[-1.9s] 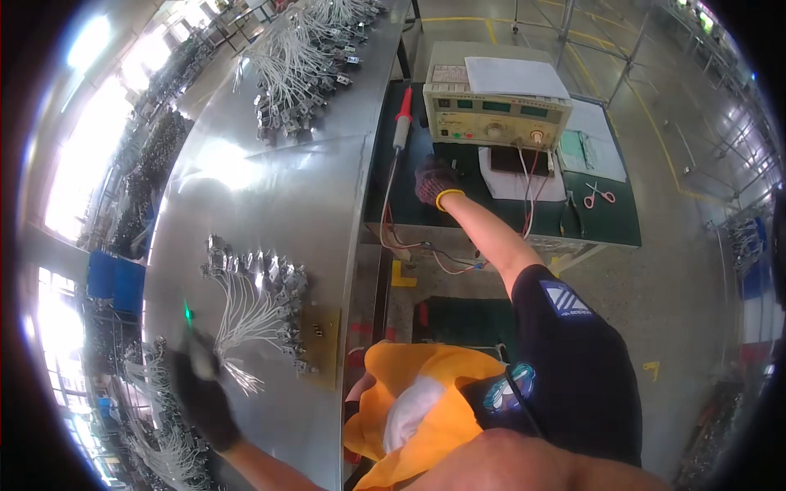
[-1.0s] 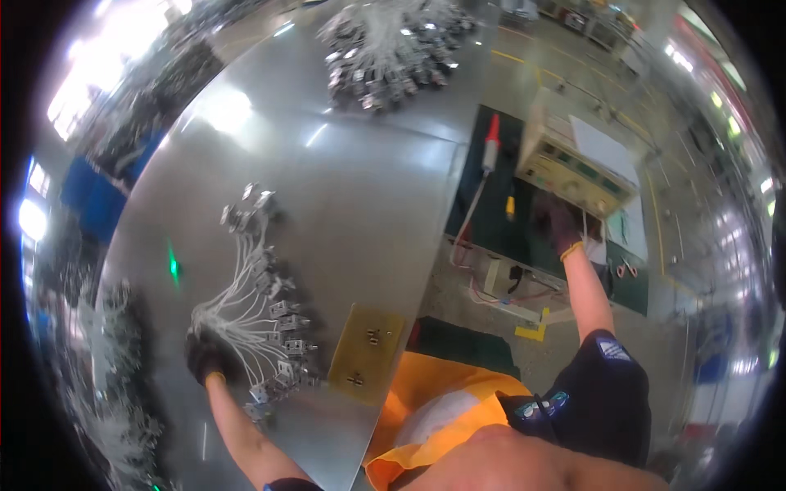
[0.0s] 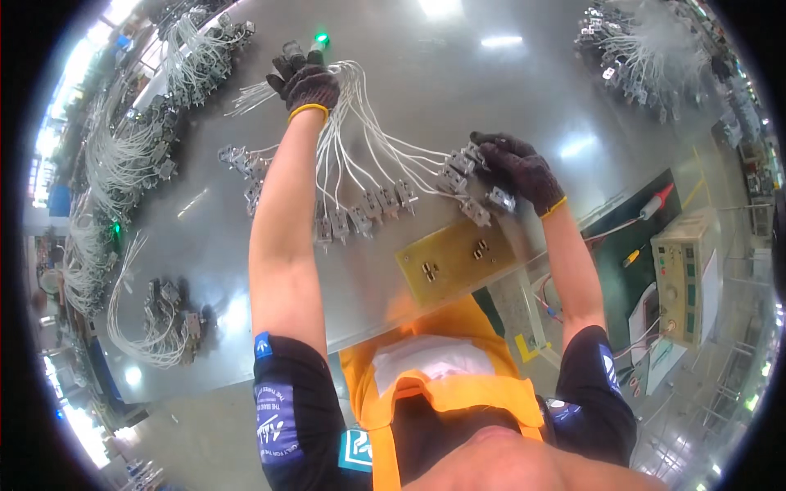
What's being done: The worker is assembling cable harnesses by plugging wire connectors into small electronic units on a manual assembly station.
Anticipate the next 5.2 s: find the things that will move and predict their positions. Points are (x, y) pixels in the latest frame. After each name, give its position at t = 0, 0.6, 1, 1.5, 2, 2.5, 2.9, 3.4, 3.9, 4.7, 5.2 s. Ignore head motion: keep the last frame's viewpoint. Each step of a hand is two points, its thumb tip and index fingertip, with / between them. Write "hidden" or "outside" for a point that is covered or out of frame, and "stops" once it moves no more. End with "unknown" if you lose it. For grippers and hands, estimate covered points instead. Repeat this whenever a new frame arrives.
tied bundle of white wires with metal switch units: (359, 153) (347, 163) (348, 170) (339, 184) (313, 207) (316, 210) (330, 211) (337, 203) (321, 205) (303, 201) (297, 198)
small metal adjusting tool: hidden hidden hidden hidden hidden hidden (495, 301) (513, 282) (497, 286) (454, 299) hidden
left hand: (323, 72)/(318, 48) (492, 162)/(453, 128) (486, 154)/(450, 131) (435, 179)/(420, 159) (418, 285)/(401, 244) (465, 291)/(453, 258) (449, 291)/(446, 266) (472, 258)/(460, 227) (409, 282)/(402, 252) (433, 275)/(419, 245) (445, 273)/(430, 244)
right hand: (487, 150)/(476, 139) (496, 168)/(490, 147) (474, 204)/(501, 174) (481, 187)/(502, 172) (464, 263)/(483, 239) (469, 303)/(469, 270) (481, 309)/(474, 292) (525, 278)/(508, 278) (505, 290)/(494, 278) (456, 312)/(453, 289) (447, 304)/(444, 295)

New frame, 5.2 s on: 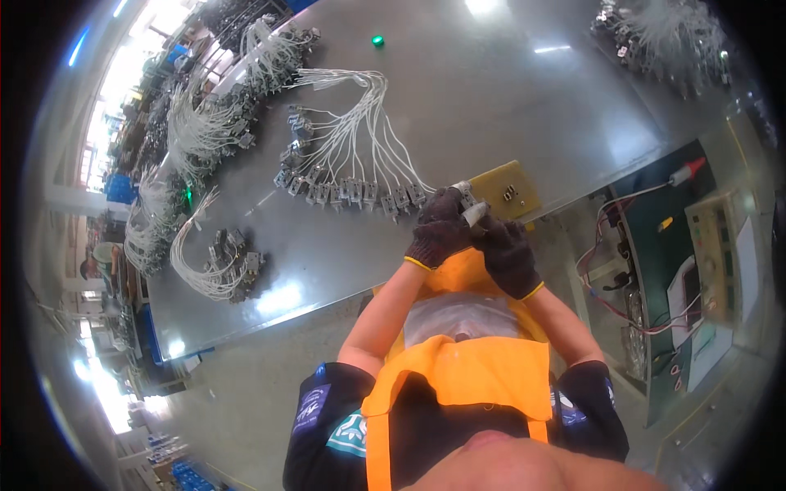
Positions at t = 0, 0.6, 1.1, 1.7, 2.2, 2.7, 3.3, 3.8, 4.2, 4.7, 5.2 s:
tied bundle of white wires with metal switch units: (357, 145) (366, 143) (359, 143) (354, 150) (355, 146) (357, 155) (370, 157) (376, 157) (372, 155) (375, 157) (378, 150)
left hand: (478, 214)/(466, 188) (468, 213)/(442, 175) (481, 208)/(482, 191) (473, 213)/(464, 186) (435, 203)/(411, 163) (445, 219)/(433, 194) (473, 220)/(458, 192) (471, 209)/(459, 188) (474, 206)/(461, 189) (473, 217)/(464, 193) (463, 213)/(448, 186)
right hand: (479, 238)/(476, 228) (514, 196)/(511, 184) (480, 237)/(476, 226) (490, 239)/(475, 238) (445, 268)/(433, 264) (505, 170)/(498, 166) (496, 237)/(492, 224) (481, 230)/(481, 210) (477, 234)/(475, 216) (483, 233)/(476, 237) (505, 206)/(503, 191)

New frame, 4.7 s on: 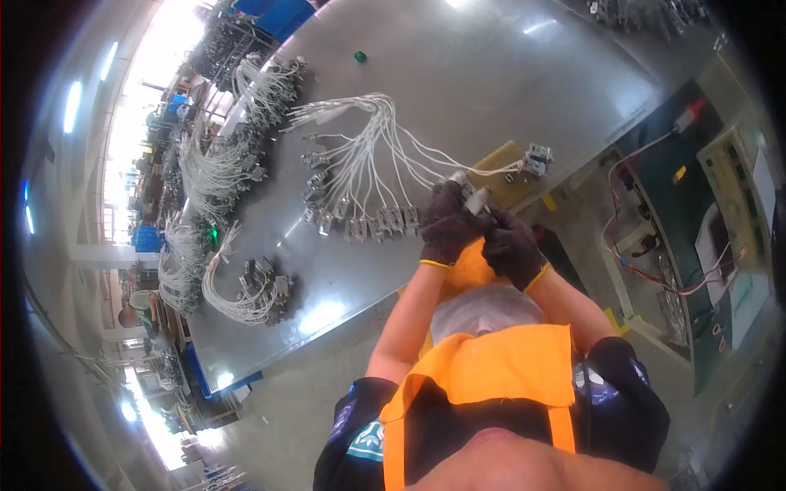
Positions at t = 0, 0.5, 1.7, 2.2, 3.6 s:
tied bundle of white wires with metal switch units: (375, 166) (376, 159) (373, 162) (382, 151) (378, 157)
left hand: (482, 205)/(468, 183) (472, 203)/(453, 180) (482, 213)/(475, 189) (477, 195)/(475, 181) (477, 214)/(444, 178)
right hand: (493, 219)/(487, 224) (509, 187)/(504, 174) (486, 221)/(476, 211) (497, 215)/(491, 204) (496, 222)/(485, 223)

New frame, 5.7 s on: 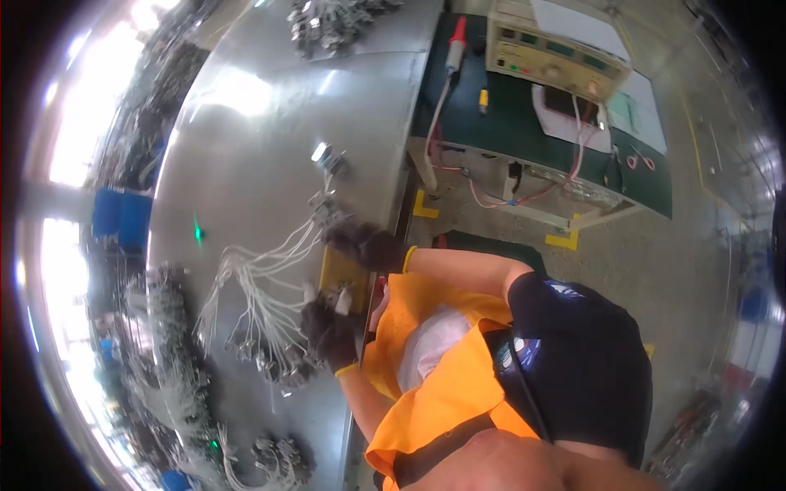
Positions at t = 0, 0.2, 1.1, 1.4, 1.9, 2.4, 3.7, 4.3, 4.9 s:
left hand: (337, 308)/(314, 298) (349, 292)/(330, 277) (351, 291)/(321, 281) (353, 293)/(321, 281) (348, 278)/(324, 276) (362, 288)/(334, 279) (352, 283)/(330, 270) (349, 297)/(318, 292) (353, 290)/(324, 279)
right hand: (335, 246)/(327, 237) (363, 221)/(351, 218) (379, 269)/(374, 272) (381, 280)/(374, 280) (359, 293)/(349, 292) (383, 282)/(374, 286) (364, 287)/(357, 284) (362, 267)/(351, 262) (374, 270)/(366, 268)

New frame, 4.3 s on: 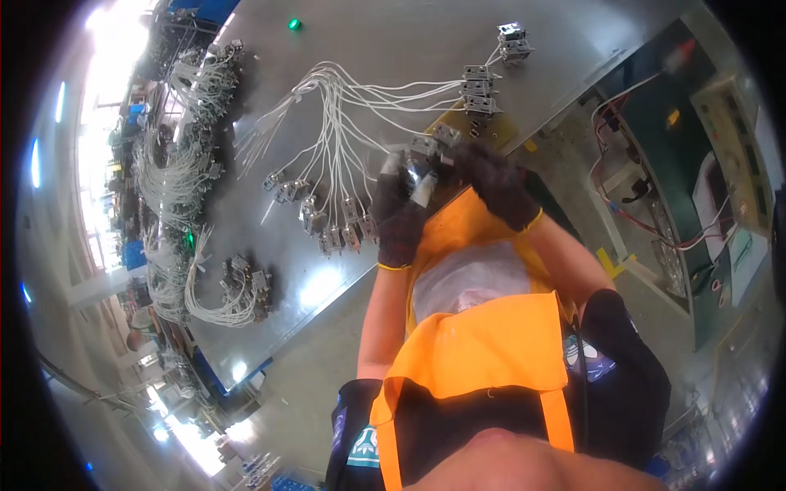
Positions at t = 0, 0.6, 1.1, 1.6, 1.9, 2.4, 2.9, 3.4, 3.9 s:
tied bundle of white wires with metal switch units: (341, 142) (352, 129) (355, 126) (354, 130) (356, 129) (355, 112) (355, 108) (353, 105) (347, 113)
left hand: (433, 180)/(403, 154) (441, 175)/(417, 145) (444, 164)/(427, 141) (446, 178)/(436, 159) (428, 197)/(403, 174) (424, 163)/(401, 139) (443, 165)/(420, 141) (449, 157)/(423, 136) (436, 196)/(395, 166)
right hand: (468, 161)/(460, 148) (482, 174)/(472, 165) (451, 191)/(444, 186) (459, 186)/(452, 189) (459, 196)/(446, 199) (458, 109)/(448, 96) (484, 185)/(476, 176) (462, 188)/(447, 181) (462, 197)/(455, 187)

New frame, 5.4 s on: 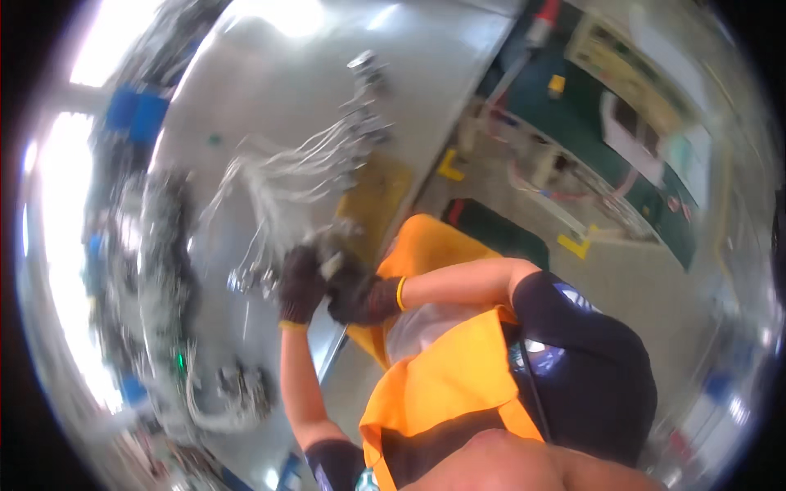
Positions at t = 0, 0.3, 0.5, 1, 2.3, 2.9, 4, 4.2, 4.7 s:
tied bundle of white wires with metal switch units: (282, 203) (268, 227) (263, 231) (269, 228) (284, 211) (272, 227) (277, 214) (275, 212) (286, 202)
left hand: (324, 265)/(316, 250) (332, 259)/(313, 239) (344, 250)/(319, 236) (364, 243)/(335, 227) (364, 230)/(340, 222) (360, 240)/(339, 223) (366, 219)/(348, 209) (369, 224)/(354, 212) (368, 224)/(330, 210)
right hand: (344, 318)/(347, 314) (359, 305)/(362, 306) (363, 238)/(354, 237) (364, 179)/(357, 183) (403, 217)/(391, 230) (371, 186)/(360, 183) (385, 236)/(369, 240) (384, 239)/(370, 240) (390, 205)/(379, 200)

